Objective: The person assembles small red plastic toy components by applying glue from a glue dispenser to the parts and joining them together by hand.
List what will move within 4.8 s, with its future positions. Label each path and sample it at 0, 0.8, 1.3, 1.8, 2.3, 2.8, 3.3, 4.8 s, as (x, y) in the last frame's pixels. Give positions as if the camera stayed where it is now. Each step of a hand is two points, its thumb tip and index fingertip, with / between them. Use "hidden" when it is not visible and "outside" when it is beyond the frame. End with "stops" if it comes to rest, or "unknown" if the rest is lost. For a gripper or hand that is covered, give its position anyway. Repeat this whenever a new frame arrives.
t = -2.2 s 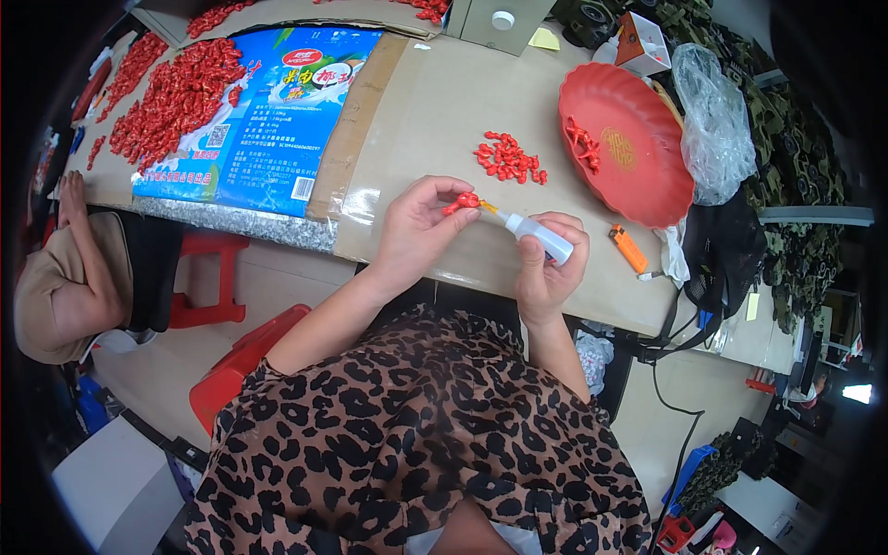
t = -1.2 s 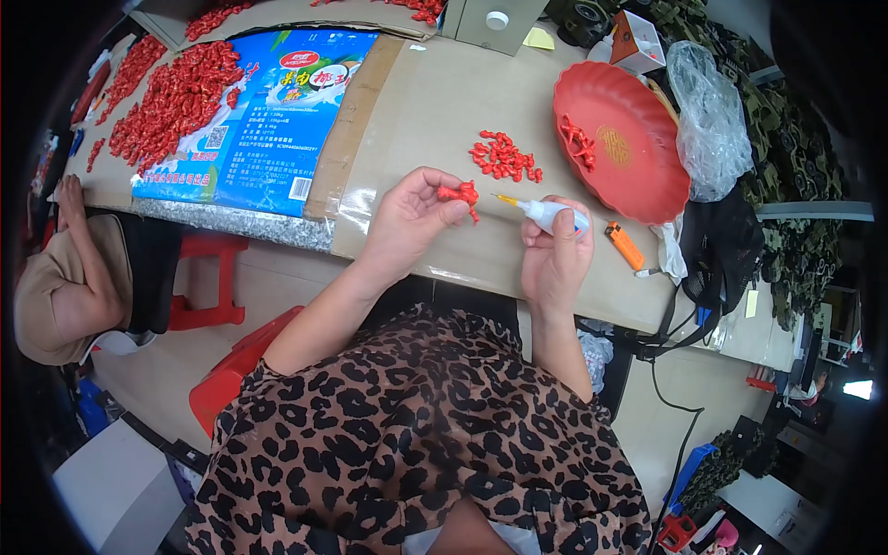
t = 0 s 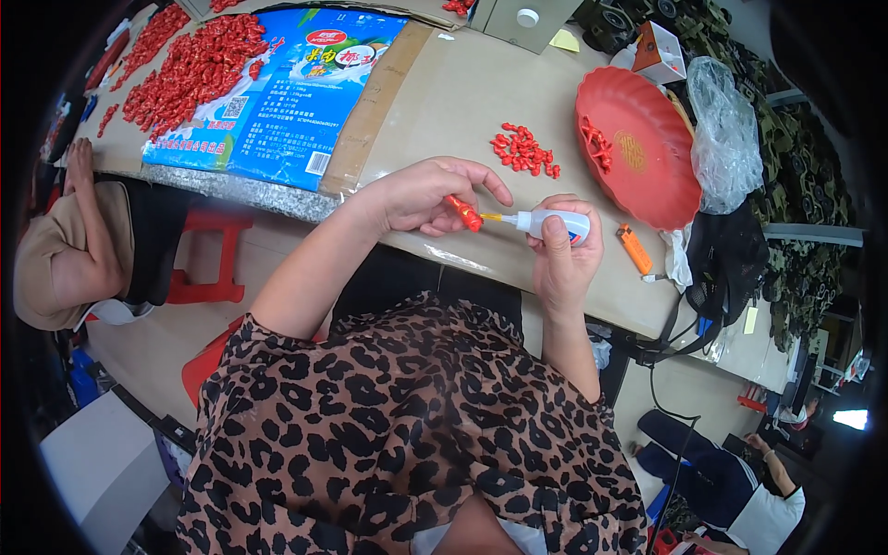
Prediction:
white glue bottle with yellow nozzle: (551, 225) (562, 223) (568, 222) (558, 226) (555, 225) (553, 226) (551, 227) (564, 203)
red plastic toy figure: (465, 212) (467, 213) (480, 201) (478, 196) (476, 198) (475, 197) (476, 197) (494, 222)
left hand: (469, 205)/(508, 204) (472, 205)/(505, 205) (484, 185)/(502, 187) (464, 193)/(479, 187) (470, 198)/(475, 190) (467, 199)/(470, 189) (471, 201)/(471, 191) (487, 228)/(500, 218)

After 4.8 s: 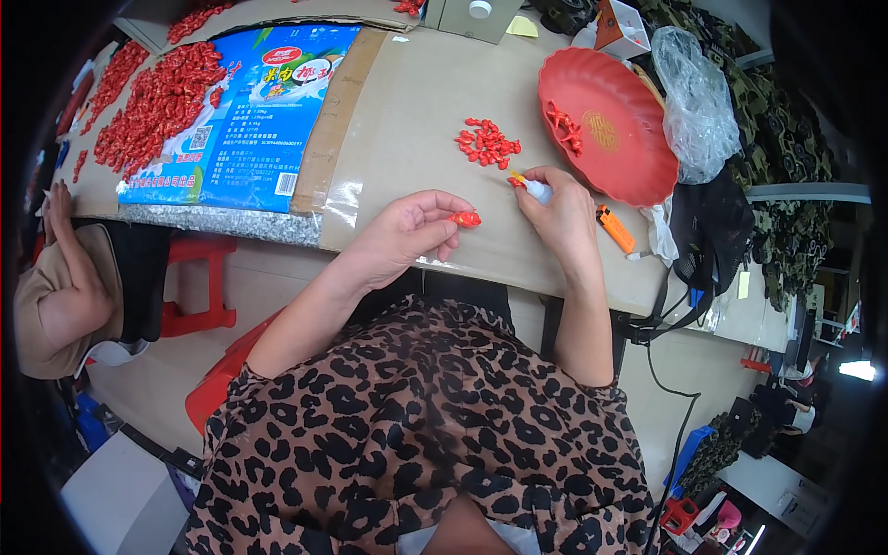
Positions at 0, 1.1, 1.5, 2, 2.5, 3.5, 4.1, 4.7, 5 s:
white glue bottle with yellow nozzle: (537, 190) (546, 215) (529, 231) (519, 243) (517, 242) (519, 234) (515, 235) (519, 226) (516, 227)
red plastic toy figure: (466, 219) (470, 219) (465, 219) (469, 226) (469, 226) (464, 229) (466, 242) (467, 233) (467, 234)
small red plastic toy part: (515, 182) (525, 194) (498, 209) (486, 222) (482, 224) (476, 232) (475, 243) (478, 234) (476, 235)
left hand: (459, 227)/(472, 215) (459, 213)/(471, 216) (457, 213)/(468, 218) (460, 227)/(470, 226) (460, 225)/(469, 225) (463, 237)/(461, 228) (461, 248)/(464, 237) (470, 242)/(464, 233) (469, 241)/(463, 232)
right hand: (522, 191)/(535, 180) (535, 189)/(525, 187) (515, 206)/(507, 204) (505, 221)/(496, 223) (500, 220)/(495, 224) (487, 232)/(485, 233) (484, 242)/(487, 242) (488, 231)/(486, 232) (486, 232)/(485, 233)

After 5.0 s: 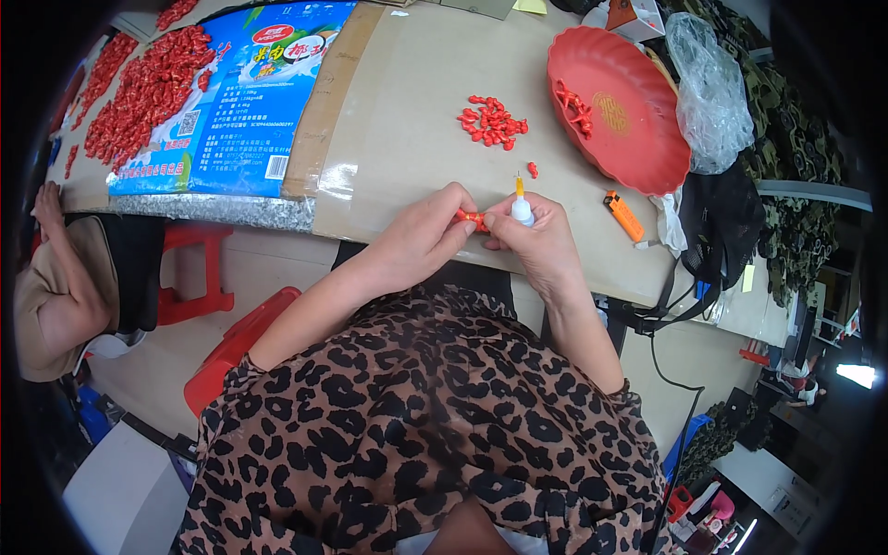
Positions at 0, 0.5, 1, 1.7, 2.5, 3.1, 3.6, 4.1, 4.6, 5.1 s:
left hand: (472, 226)/(466, 216) (476, 224)/(471, 213) (473, 224)/(470, 215) (468, 225)/(470, 215) (469, 228)/(473, 216) (471, 224)/(472, 212) (473, 219)/(472, 209) (471, 220)/(470, 209) (478, 213)/(471, 210) (466, 205)/(467, 206)

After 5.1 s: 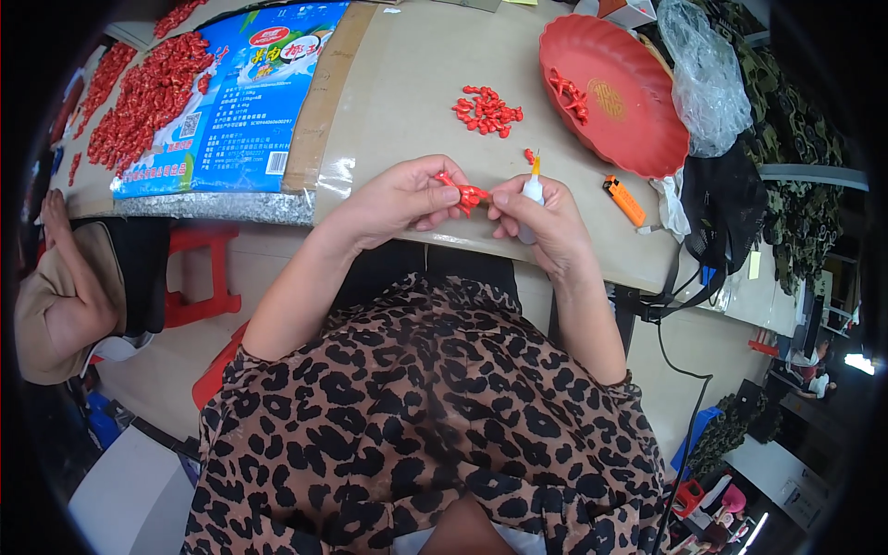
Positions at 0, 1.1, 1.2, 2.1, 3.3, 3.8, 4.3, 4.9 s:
white glue bottle with yellow nozzle: (531, 201) (537, 220) (540, 217) (543, 219) (529, 182) (551, 157) (533, 181) (529, 191)
red plastic toy figure: (465, 194) (575, 101) (563, 86) hidden hidden hidden hidden hidden
red plastic toy figure: hidden hidden hidden outside (437, 166) (441, 165) (444, 173) (442, 174)
left hand: (464, 193)/(465, 195) (583, 113)/(573, 102) (574, 97)/(562, 89) outside (435, 177)/(434, 144) (453, 182)/(451, 148) (458, 185)/(449, 162) (458, 188)/(448, 163)
right hand: (501, 199)/(496, 200) (514, 207)/(515, 211) (514, 206)/(516, 210) (524, 203)/(519, 209) (541, 181)/(531, 159) (562, 157)/(554, 146) (537, 177)/(538, 165) (520, 193)/(533, 179)

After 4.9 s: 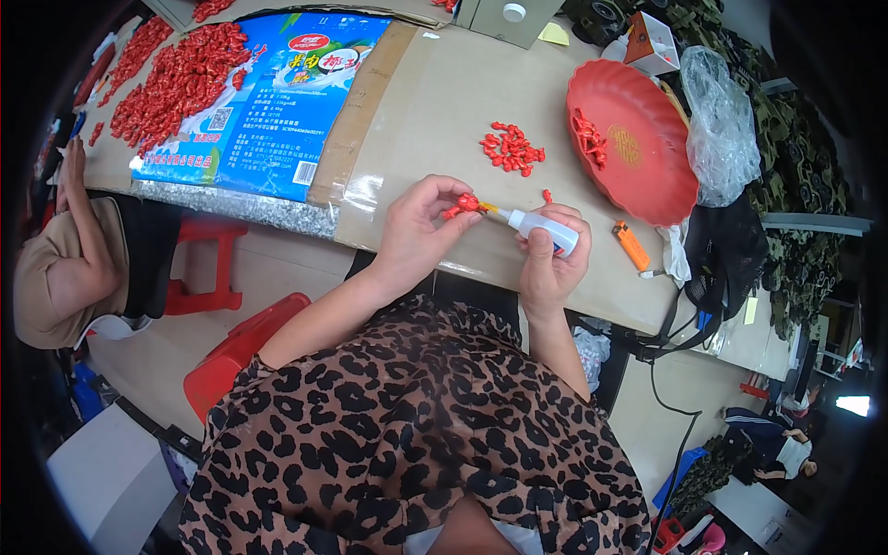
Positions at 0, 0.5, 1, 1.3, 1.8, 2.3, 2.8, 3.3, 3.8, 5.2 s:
white glue bottle with yellow nozzle: (544, 230) (545, 231) (545, 232) (546, 232) (549, 232) (559, 209) (543, 219) (543, 220) (525, 210) (544, 226)
red plastic toy figure: (463, 204) (464, 205) (465, 205) (465, 204) (464, 202) (467, 189) (456, 220) (459, 222) (432, 211) (460, 221)
left hand: (477, 219)/(471, 194) (477, 219)/(471, 194) (476, 219)/(470, 193) (477, 217)/(470, 193) (476, 215)/(470, 192) (462, 193)/(481, 174) (459, 211)/(485, 227) (467, 207)/(486, 230) (438, 197)/(437, 198) (476, 197)/(466, 225)
right hand: (537, 231)/(549, 218) (534, 230)/(550, 221) (536, 231)/(551, 220) (540, 229)/(552, 218) (547, 227)/(555, 217) (594, 205)/(569, 197) (553, 210)/(547, 205) (543, 213)/(544, 206) (529, 200)/(519, 200) (541, 219)/(546, 213)

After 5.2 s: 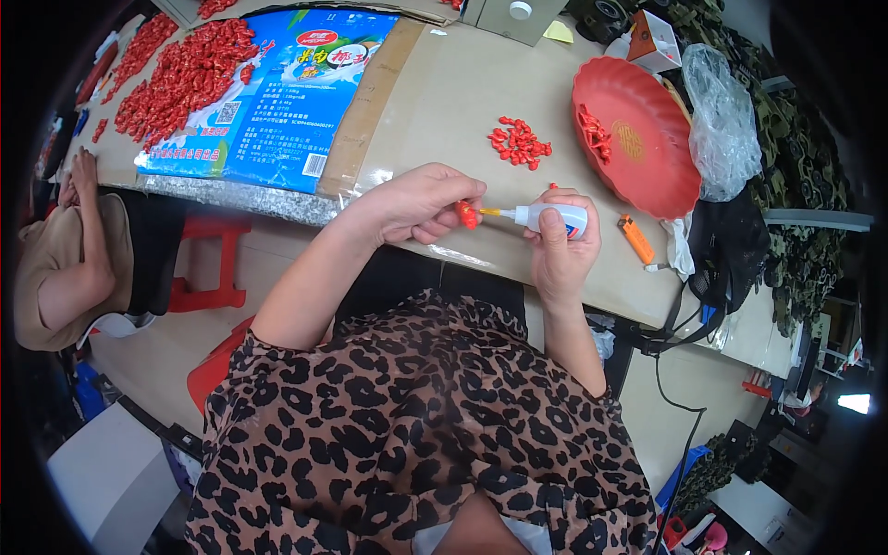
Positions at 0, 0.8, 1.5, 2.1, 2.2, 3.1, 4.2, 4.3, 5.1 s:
white glue bottle with yellow nozzle: (551, 218) (550, 220) (549, 221) (560, 221) (558, 219) (551, 219) (543, 220) (543, 220) (589, 206)
red plastic toy figure: (468, 214) (467, 215) (472, 205) (475, 197) (476, 197) (476, 202) hidden hidden (461, 184)

